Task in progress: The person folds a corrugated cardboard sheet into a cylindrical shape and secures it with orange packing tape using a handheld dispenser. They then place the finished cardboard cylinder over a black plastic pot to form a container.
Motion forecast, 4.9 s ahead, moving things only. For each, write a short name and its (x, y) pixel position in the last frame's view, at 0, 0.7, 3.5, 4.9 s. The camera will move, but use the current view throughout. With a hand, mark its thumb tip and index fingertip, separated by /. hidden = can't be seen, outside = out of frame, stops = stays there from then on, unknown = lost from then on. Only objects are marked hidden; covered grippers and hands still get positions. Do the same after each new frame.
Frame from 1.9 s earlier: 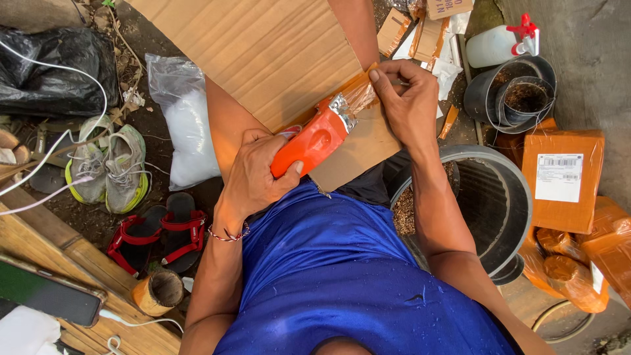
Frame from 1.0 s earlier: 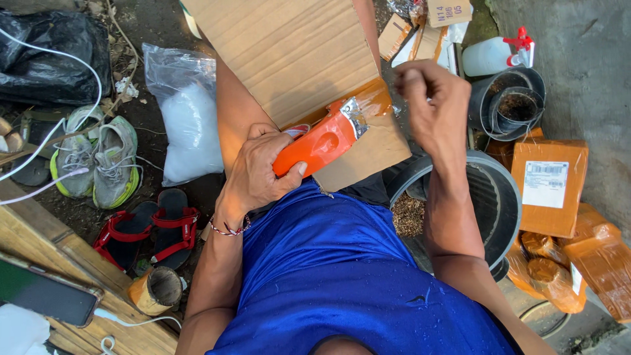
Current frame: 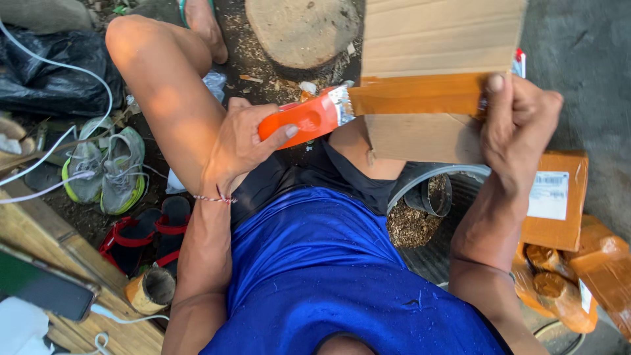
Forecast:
corrugated cardboard sheet with orange tape: (439, 54) (440, 31) (353, 48) (355, 72)
orange handheld tape dispenser: (306, 118) (264, 53) (278, 41) (278, 41)
left hand: (294, 132)/(278, 129) (271, 55)/(257, 52) (239, 7)/outside (313, 93)/(319, 95)
right hand: (505, 70)/(488, 106) (461, 112)/(445, 118) (401, 95)/(381, 102) (339, 144)/(340, 114)

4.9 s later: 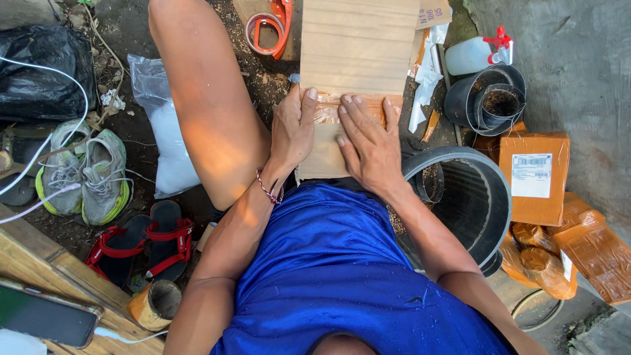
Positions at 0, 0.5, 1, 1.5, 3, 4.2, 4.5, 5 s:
corrugated cardboard sheet with orange tape: (355, 64) (356, 68) (369, 68) (379, 59) (377, 56) (391, 87) (389, 65) (385, 59)
left hand: (313, 87)/(317, 88) (326, 77)/(295, 38) (350, 144)/(355, 135) (347, 140)/(345, 135) (342, 95)/(346, 89) (331, 138)/(347, 114) (348, 119)/(344, 97) (342, 107)/(326, 83)
right hand: (341, 139)/(341, 108) (348, 165)/(352, 140) (365, 145)/(365, 126) (371, 145)/(371, 131) (402, 113)/(401, 93) (402, 152)/(394, 126) (398, 135)/(394, 118) (404, 136)/(417, 114)

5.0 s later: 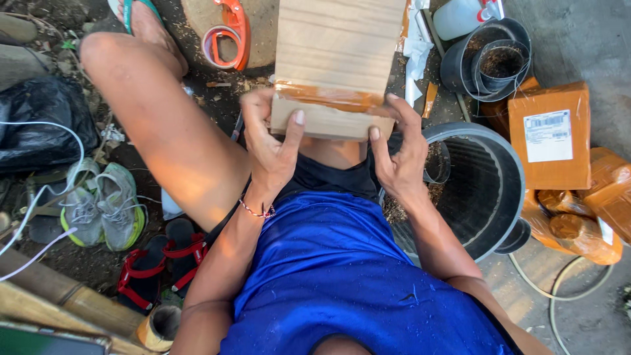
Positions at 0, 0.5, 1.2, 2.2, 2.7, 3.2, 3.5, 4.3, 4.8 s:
corrugated cardboard sheet with orange tape: (335, 54) (330, 36) (343, 78) (338, 43) (345, 31) (342, 5) outside (334, 11) (361, 18)
left hand: (297, 114)/(279, 92) (321, 139)/(318, 103) (315, 135)/(319, 128) (316, 115)/(323, 100) (319, 85)/(312, 76) (314, 62)/(305, 49) (317, 61)/(304, 30) (301, 85)/(291, 49) (302, 92)/(267, 37)
right hand: (375, 129)/(384, 103) (351, 130)/(355, 105) (358, 133)/(355, 122) (357, 92)/(357, 92) (353, 71)/(368, 75) (377, 34)/(381, 47) (379, 7)/(378, 41) (371, 35)/(374, 56) (335, 122)/(346, 95)

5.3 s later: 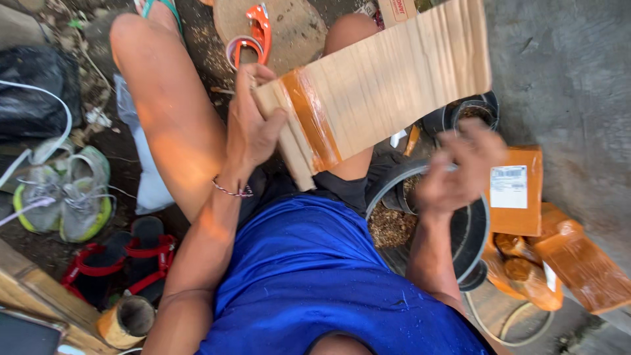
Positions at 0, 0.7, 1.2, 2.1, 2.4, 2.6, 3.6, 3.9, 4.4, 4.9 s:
corrugated cardboard sheet with orange tape: (380, 89) (327, 115) (336, 104) (325, 122) (318, 99) (314, 73) (324, 6) outside outside (430, 7)
orange handheld tape dispenser: (250, 41) (250, 41) (250, 41) (250, 41) (250, 41) (250, 41) (250, 41) (250, 41) (264, 48) (297, 43)
left hand: (281, 107)/(264, 70) (192, 140)/(184, 108) (187, 138)/(164, 124) (296, 202)/(294, 193) (307, 181)/(300, 168) (311, 139)/(303, 128) (282, 56)/(285, 38) (271, 27)/(278, 41) (265, 32)/(230, 19) (292, 67)/(292, 36)
right hand: (441, 151)/(444, 137) (484, 47)/(455, 46) (516, 104)/(463, 74) (320, 186)/(322, 168) (320, 170)/(311, 151) (323, 145)/(321, 126) (352, 49)/(360, 44) (413, 21)/(411, 25) (457, 33)/(452, 48) (475, 43)/(469, 50)

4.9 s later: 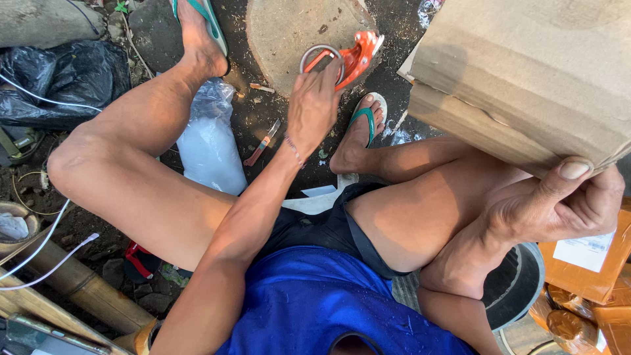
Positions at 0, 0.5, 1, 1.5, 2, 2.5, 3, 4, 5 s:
corrugated cardboard sheet with orange tape: (523, 79) (515, 63) (516, 66) (513, 54) (472, 55) outside outside outside outside
left hand: (333, 90)/(335, 57) outside outside outside (234, 20)/outside (180, 67)/outside outside (274, 79)/(268, 64) (288, 42)/(278, 23)
right hand: (573, 165)/(566, 148) (564, 161)/(555, 151) (545, 161)/(533, 166) (546, 145)/(533, 145) (502, 141)/(520, 114) (303, 138)/(284, 122) (402, 14)/outside (294, 30)/(293, 17) (300, 45)/(280, 9)

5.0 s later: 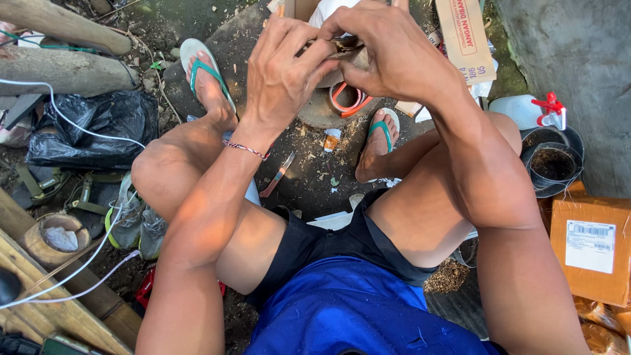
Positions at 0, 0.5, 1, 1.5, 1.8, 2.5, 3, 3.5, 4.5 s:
corrugated cardboard sheet with orange tape: (330, 30) (318, 46) (326, 48) (332, 48) (339, 41) (325, 30) (333, 29) (354, 44) (457, 36)
left hand: (329, 65)/(326, 48) (253, 33)/outside (267, 31)/(288, 2) (300, 27)/outside (343, 70)/(329, 50) (331, 73)/(329, 51) (338, 81)/(307, 10) (307, 57)/outside (335, 70)/(320, 24)
right hand: (343, 63)/(332, 35) (350, 60)/(341, 40) (346, 65)/(341, 47) (355, 63)/(356, 46) (357, 66)/(355, 47) (381, 57)/(367, 31) (371, 75)/(354, 58) (396, 86)/(376, 65) (536, 105)/(557, 91)

